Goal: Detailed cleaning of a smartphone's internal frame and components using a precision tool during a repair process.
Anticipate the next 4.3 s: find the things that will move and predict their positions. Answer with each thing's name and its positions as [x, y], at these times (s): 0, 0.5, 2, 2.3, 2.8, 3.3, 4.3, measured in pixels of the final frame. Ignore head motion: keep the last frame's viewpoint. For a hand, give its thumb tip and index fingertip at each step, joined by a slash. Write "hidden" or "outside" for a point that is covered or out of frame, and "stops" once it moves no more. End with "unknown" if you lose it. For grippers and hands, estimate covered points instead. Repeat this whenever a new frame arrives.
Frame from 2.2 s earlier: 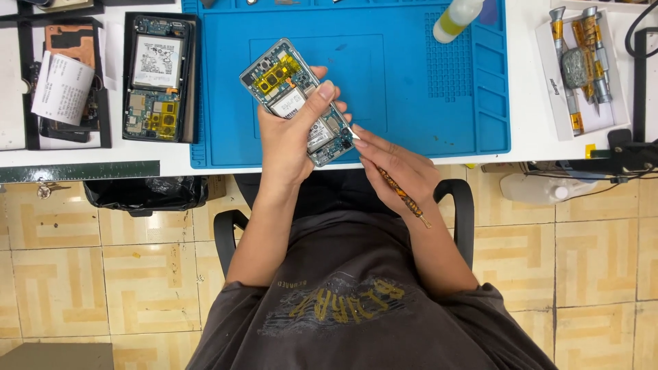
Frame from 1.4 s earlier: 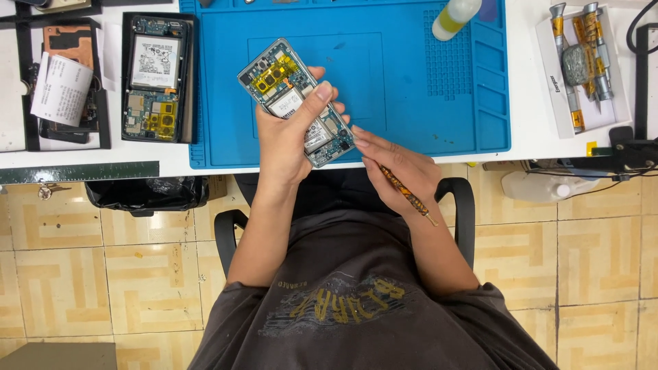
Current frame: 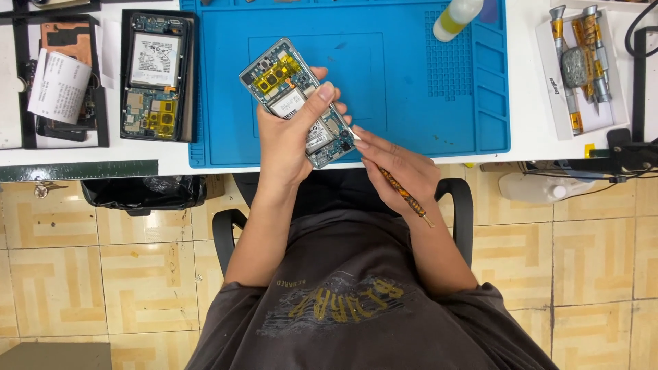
opened smartphone with silver frame: [297, 103] [297, 104] [295, 105] [293, 111] [299, 115] [299, 116] [296, 110]
precision knife with orange patterned handle: [392, 180] [391, 182] [493, 177] [387, 155] [367, 136] [363, 155] outside
right hand: [360, 153]/[355, 145] [363, 156]/[355, 148] [475, 142]/[441, 167] [358, 146]/[356, 125] [354, 134]/[350, 133] [360, 139]/[361, 147] outside

